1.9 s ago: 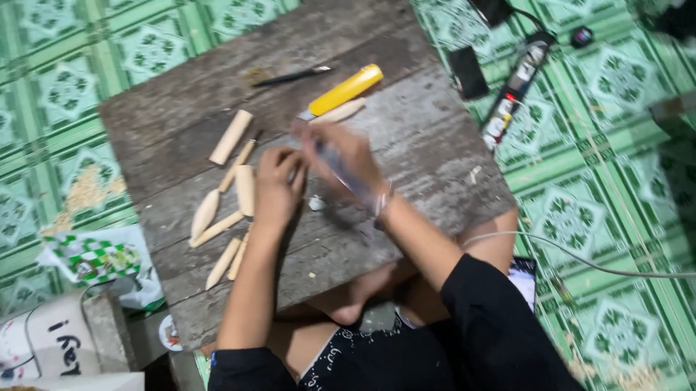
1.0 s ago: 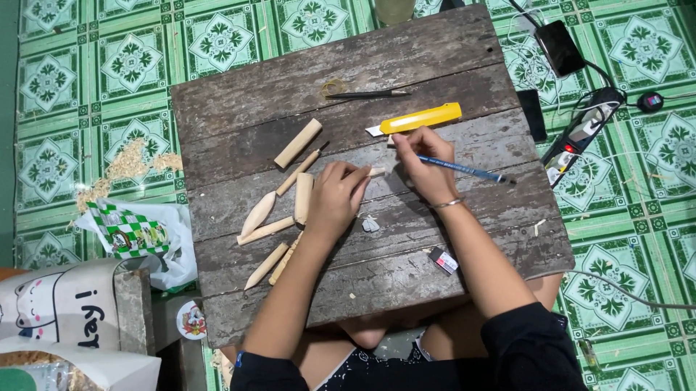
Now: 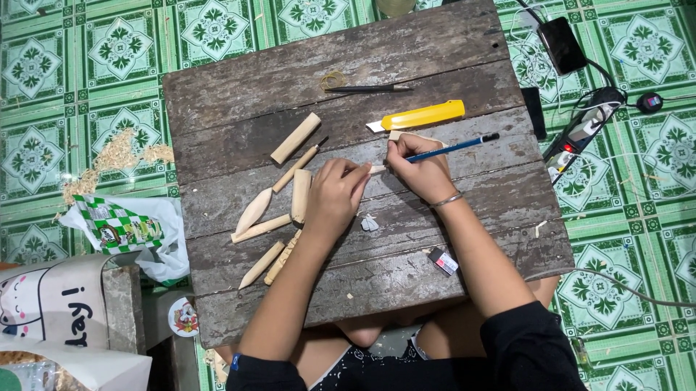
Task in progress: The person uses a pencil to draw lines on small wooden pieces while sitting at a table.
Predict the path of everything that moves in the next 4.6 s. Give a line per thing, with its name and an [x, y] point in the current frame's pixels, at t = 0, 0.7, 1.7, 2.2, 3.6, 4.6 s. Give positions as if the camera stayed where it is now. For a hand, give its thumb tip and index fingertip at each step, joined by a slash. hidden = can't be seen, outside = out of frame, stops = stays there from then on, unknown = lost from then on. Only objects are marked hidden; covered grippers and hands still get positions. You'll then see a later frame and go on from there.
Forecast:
blue pencil: [443, 151] [443, 150] [440, 155] [424, 168] [428, 158] [417, 170]
small flat wooden stick: [375, 169] [375, 170] [374, 170] [371, 167] [364, 164] [363, 161]
right hand: [389, 142]/[397, 164] [390, 143]/[398, 164] [385, 144]/[393, 166] [382, 142]/[383, 140] [394, 131]/[405, 145] [394, 142]/[399, 167]

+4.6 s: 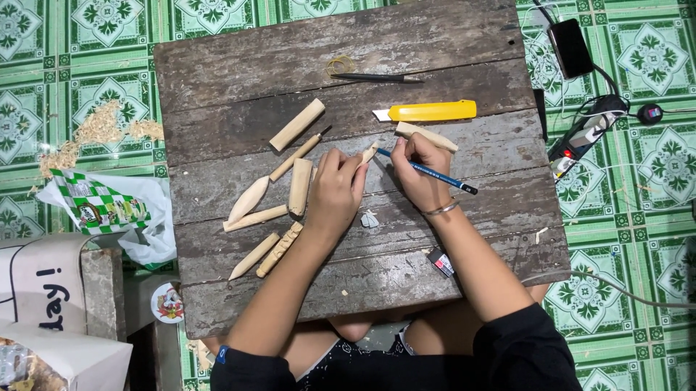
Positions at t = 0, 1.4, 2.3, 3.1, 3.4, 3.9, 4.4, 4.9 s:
blue pencil: [424, 169] [423, 172] [426, 169] [426, 169] [430, 166] [452, 150] [445, 153] [445, 155]
small flat wooden stick: [368, 155] [367, 156] [370, 155] [368, 155] [370, 154] [380, 164] stops
right hand: [402, 138]/[406, 165] [398, 141]/[404, 167] [404, 135]/[407, 162] [405, 135]/[409, 163] [414, 131]/[415, 155] [395, 132]/[402, 148] [392, 131]/[398, 145] [390, 130]/[396, 141]

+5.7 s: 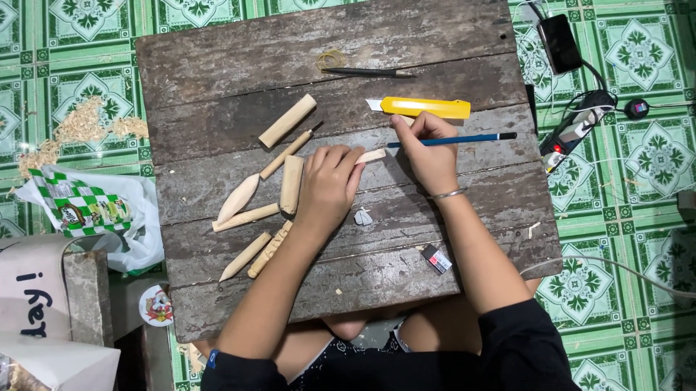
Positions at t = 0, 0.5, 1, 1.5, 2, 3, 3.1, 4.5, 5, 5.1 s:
right hand: [396, 118]/[404, 137] [385, 126]/[397, 141] [387, 123]/[397, 142] [399, 118]/[406, 142] [387, 126]/[396, 148] [387, 128]/[394, 151] [387, 126]/[394, 150] [386, 122]/[394, 139] [385, 129]/[396, 148] [387, 129]/[396, 150]

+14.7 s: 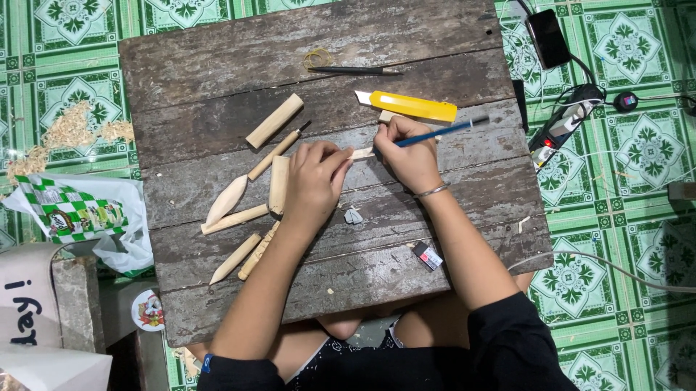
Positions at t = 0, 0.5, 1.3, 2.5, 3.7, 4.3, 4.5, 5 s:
blue pencil: [433, 134] [432, 134] [432, 132] [431, 133] [430, 139] [419, 161] [423, 159] [430, 151]
right hand: [381, 128]/[386, 149] [382, 127]/[387, 148] [382, 126]/[388, 146] [380, 126]/[386, 147] [376, 128]/[385, 147] [367, 130]/[371, 132] [366, 130]/[372, 127] [374, 122]/[378, 142]

